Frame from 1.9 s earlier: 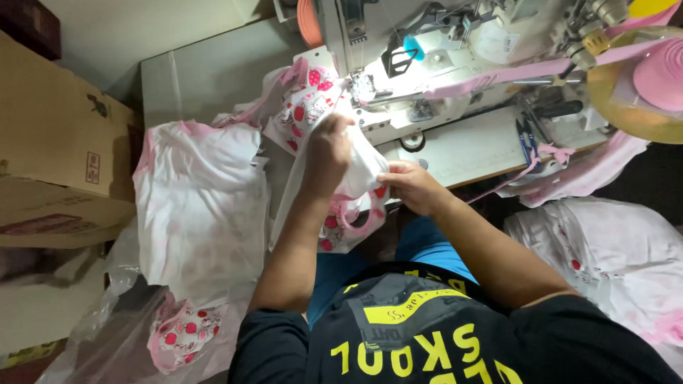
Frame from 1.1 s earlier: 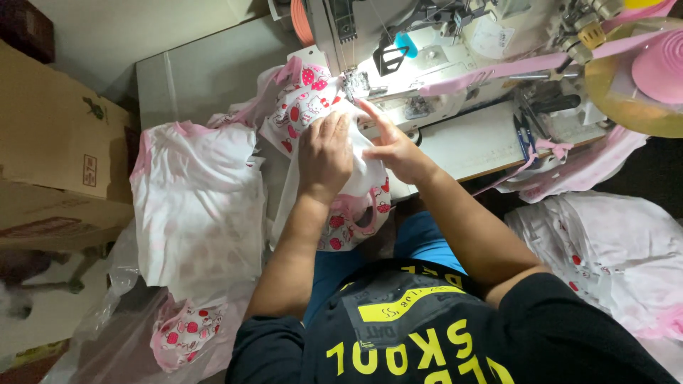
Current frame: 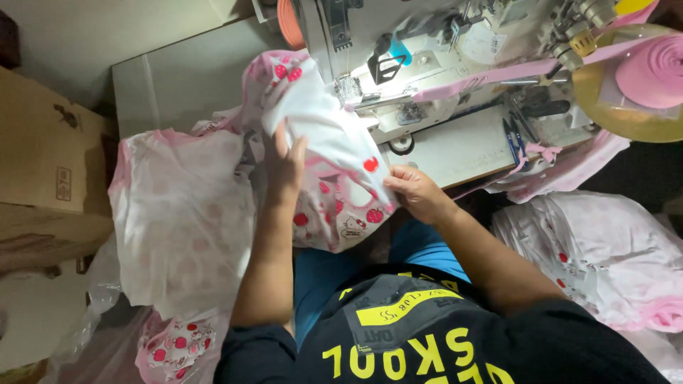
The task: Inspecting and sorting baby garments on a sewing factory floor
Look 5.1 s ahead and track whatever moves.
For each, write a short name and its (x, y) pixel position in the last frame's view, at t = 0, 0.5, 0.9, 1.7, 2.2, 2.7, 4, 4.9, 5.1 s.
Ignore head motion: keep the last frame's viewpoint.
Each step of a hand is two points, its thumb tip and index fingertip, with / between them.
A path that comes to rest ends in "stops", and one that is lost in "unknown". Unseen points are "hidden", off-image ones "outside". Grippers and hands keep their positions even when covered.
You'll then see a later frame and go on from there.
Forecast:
white strawberry-print baby vest: (331, 171) (317, 155) (321, 153) (286, 114) (289, 99) (289, 99) (289, 99) hidden hidden
white strawberry-print baby vest: (184, 213) (184, 213) (184, 213) (184, 213) (180, 208) (246, 212) (314, 171) (301, 124) (292, 104)
left hand: (305, 138)/(284, 119) (330, 179)/(341, 156) (312, 192)/(321, 177) (260, 228)/(259, 223) (226, 237)/(229, 231) (310, 170)/(303, 159) (296, 108)/(274, 83) (296, 176)/(319, 155) (286, 119)/(296, 116)
right hand: (380, 179)/(382, 185) (378, 183)/(371, 166) (379, 164)/(374, 144) (276, 133)/(270, 138) (240, 207)/(221, 188) (337, 211)/(334, 194) (380, 186)/(378, 190) (367, 150)/(359, 135) (354, 131)/(349, 133)

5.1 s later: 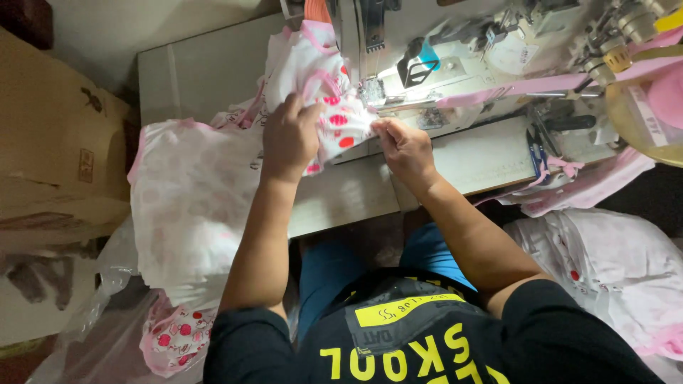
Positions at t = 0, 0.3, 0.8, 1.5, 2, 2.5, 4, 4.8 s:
white strawberry-print baby vest: (320, 96) (299, 95) (295, 97) (307, 69) (307, 69) (307, 69) hidden hidden
white strawberry-print baby vest: (194, 203) (194, 203) (192, 201) (236, 210) (359, 180) (358, 165) (325, 121) (287, 109)
left hand: (312, 111)/(321, 109) (304, 141)/(307, 118) (248, 211)/(252, 207) (268, 146)/(286, 151) (373, 117)/(366, 95) (322, 148)/(305, 127) (315, 129)/(322, 131) (248, 215)/(244, 208)
right hand: (378, 127)/(372, 129) (347, 129)/(345, 121) (283, 126)/(275, 122) (347, 197)/(343, 192) (414, 162)/(411, 163) (411, 190)/(411, 196) (386, 141)/(380, 130) (288, 131)/(282, 131)

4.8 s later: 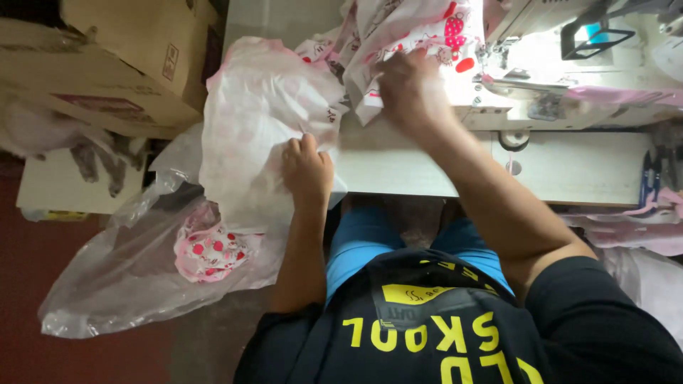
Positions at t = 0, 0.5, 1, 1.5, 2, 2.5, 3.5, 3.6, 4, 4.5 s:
white strawberry-print baby vest: (411, 48) (447, 13) (447, 13) (447, 13) (447, 13) (447, 13) (447, 13) (447, 13) hidden hidden
white strawberry-print baby vest: (269, 128) (266, 125) (336, 147) (453, 163) (462, 166) (460, 167) (453, 139) (449, 136) (445, 113) (449, 106)
left hand: (314, 155)/(312, 147) (278, 174)/(282, 172) (342, 85)/(352, 83) (466, 118)/(475, 88) (464, 120)/(475, 85) (467, 117)/(476, 84) (414, 103)/(416, 77) (417, 80)/(412, 53) (425, 44)/(422, 17) (406, 128)/(428, 119)
right hand: (388, 76)/(380, 74) (323, 106)/(317, 90) (434, 153)/(428, 148) (491, 170)/(480, 169) (496, 173)/(492, 177) (498, 170)/(496, 177) (489, 172)/(487, 178) (486, 171)/(484, 177) (483, 152)/(478, 142) (488, 130)/(492, 109)

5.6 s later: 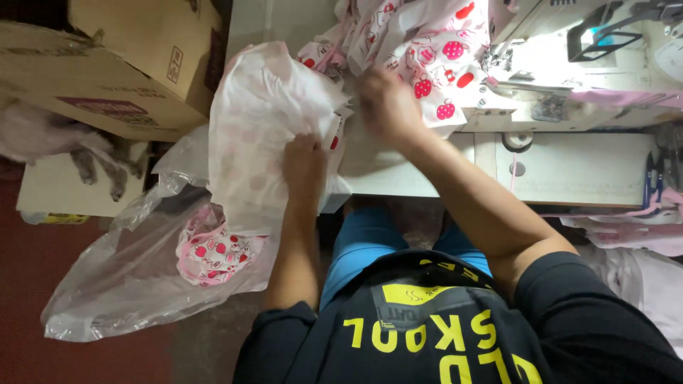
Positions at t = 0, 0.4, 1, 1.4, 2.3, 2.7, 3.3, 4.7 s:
white strawberry-print baby vest: (432, 69) (444, 41) (444, 41) (444, 41) (444, 41) hidden hidden hidden
white strawberry-print baby vest: (272, 128) (283, 140) (454, 167) (477, 160) (464, 119) (458, 113) (424, 64) (437, 42)
white strawberry-print baby vest: hidden hidden (282, 143) (282, 143) (282, 143) (282, 143) (282, 143) (435, 167)
left hand: (310, 154)/(315, 153) (269, 187)/(258, 188) (476, 118)/(480, 98) (470, 107)/(485, 86) (431, 126)/(445, 91) (409, 156)/(438, 120) (418, 79)/(420, 38) (470, 127)/(477, 103)
right hand: (366, 101)/(348, 91) (339, 96)/(329, 77) (500, 176)/(500, 177) (506, 155)/(508, 162) (481, 152)/(487, 137) (491, 146)/(498, 126) (467, 102)/(467, 85) (497, 178)/(494, 177)

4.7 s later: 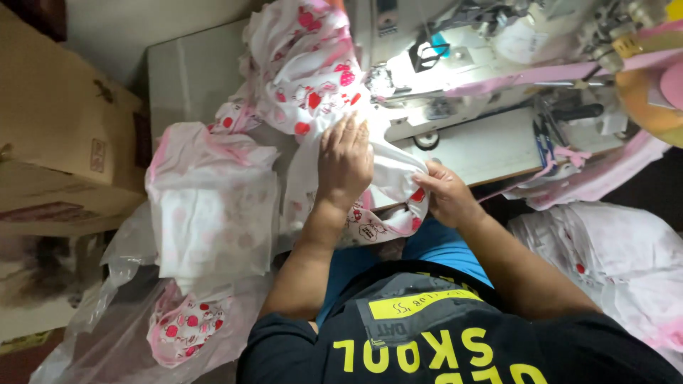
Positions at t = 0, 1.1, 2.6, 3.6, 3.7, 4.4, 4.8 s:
white strawberry-print baby vest: (357, 181) (347, 150) (325, 109) stops
white strawberry-print baby vest: (213, 197) (213, 197) (202, 199) (200, 210) (200, 203) (360, 187) (365, 195)
left hand: (367, 140)/(367, 119) (320, 98)/(318, 91) (260, 205)/(261, 203) (240, 250)/(238, 252) (209, 245)/(212, 248) (328, 146)/(325, 146) (332, 153)/(330, 146)
right hand: (413, 176)/(411, 176) (394, 169)/(392, 173) (288, 187)/(281, 184) (273, 208)/(255, 178) (268, 189)/(258, 169) (415, 159)/(414, 152) (372, 183)/(366, 160)

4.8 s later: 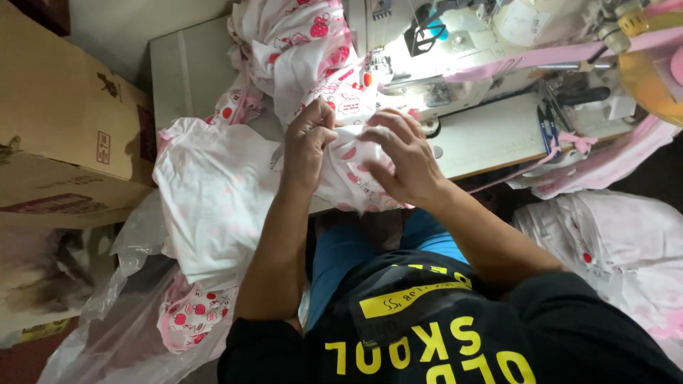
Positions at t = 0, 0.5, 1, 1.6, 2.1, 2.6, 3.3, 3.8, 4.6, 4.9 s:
white strawberry-print baby vest: (357, 171) (348, 173) (363, 193) (326, 194) (299, 184) (352, 172) (371, 156) (356, 146) (345, 118) (331, 101)
left hand: (329, 134)/(327, 127) (289, 133)/(284, 123) (336, 160)/(334, 151) (226, 164)/(221, 155) (218, 101)/(228, 107) (383, 120)/(385, 106) (369, 99)/(365, 74) (334, 119)/(314, 104) (348, 174)/(363, 155) (328, 126)/(339, 125)
right hand: (366, 162)/(361, 139) (402, 175)/(401, 173) (382, 166)/(382, 151) (444, 164)/(443, 160) (343, 181)/(350, 180) (397, 156)/(390, 150) (419, 148)/(420, 153) (406, 159)/(408, 166) (407, 158)/(406, 136) (397, 123)/(390, 113)

